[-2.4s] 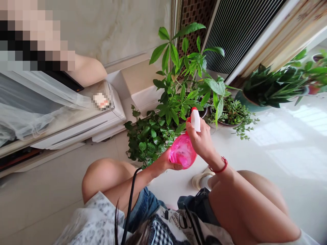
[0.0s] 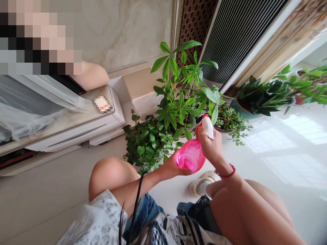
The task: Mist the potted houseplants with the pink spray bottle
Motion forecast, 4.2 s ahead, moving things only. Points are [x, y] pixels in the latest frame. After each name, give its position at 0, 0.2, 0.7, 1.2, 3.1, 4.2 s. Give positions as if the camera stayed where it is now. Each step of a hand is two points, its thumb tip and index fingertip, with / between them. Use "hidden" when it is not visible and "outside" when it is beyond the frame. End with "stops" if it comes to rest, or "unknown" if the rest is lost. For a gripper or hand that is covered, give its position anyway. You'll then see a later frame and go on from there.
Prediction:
pink spray bottle: [193, 151] [191, 152] [186, 154] [181, 154] [177, 162] [181, 179]
left hand: [195, 173]/[192, 147] [194, 175]/[190, 147] [191, 175]/[188, 147] [187, 176]/[188, 150] [185, 184]/[181, 161] [187, 205]/[186, 187]
right hand: [200, 128]/[200, 135] [196, 130]/[195, 133] [188, 131]/[189, 135] [182, 132]/[185, 137] [171, 143]/[175, 146] [171, 158]/[173, 161]

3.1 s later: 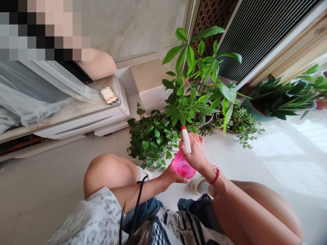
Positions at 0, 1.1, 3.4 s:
pink spray bottle: [184, 161] [186, 178] [193, 163]
left hand: [191, 183]/[187, 159] [191, 204]/[190, 186] unknown
right hand: [180, 141]/[183, 145] [177, 156]/[179, 159] [184, 148]/[185, 147]

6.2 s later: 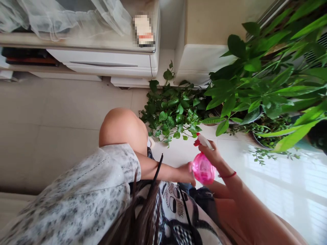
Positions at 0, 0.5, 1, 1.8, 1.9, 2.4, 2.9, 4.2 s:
pink spray bottle: [203, 165] [232, 159] [229, 152] [215, 148] [213, 148] [206, 149] [197, 156] [174, 152]
right hand: [199, 147]/[197, 145] [221, 144]/[218, 140] [222, 133]/[223, 132] unknown

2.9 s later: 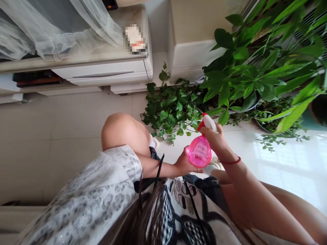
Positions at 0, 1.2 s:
pink spray bottle: [201, 148] [178, 147]
left hand: [208, 174]/[193, 144] [183, 166]/[179, 147]
right hand: [198, 126]/[198, 127] [175, 136]/[175, 131]

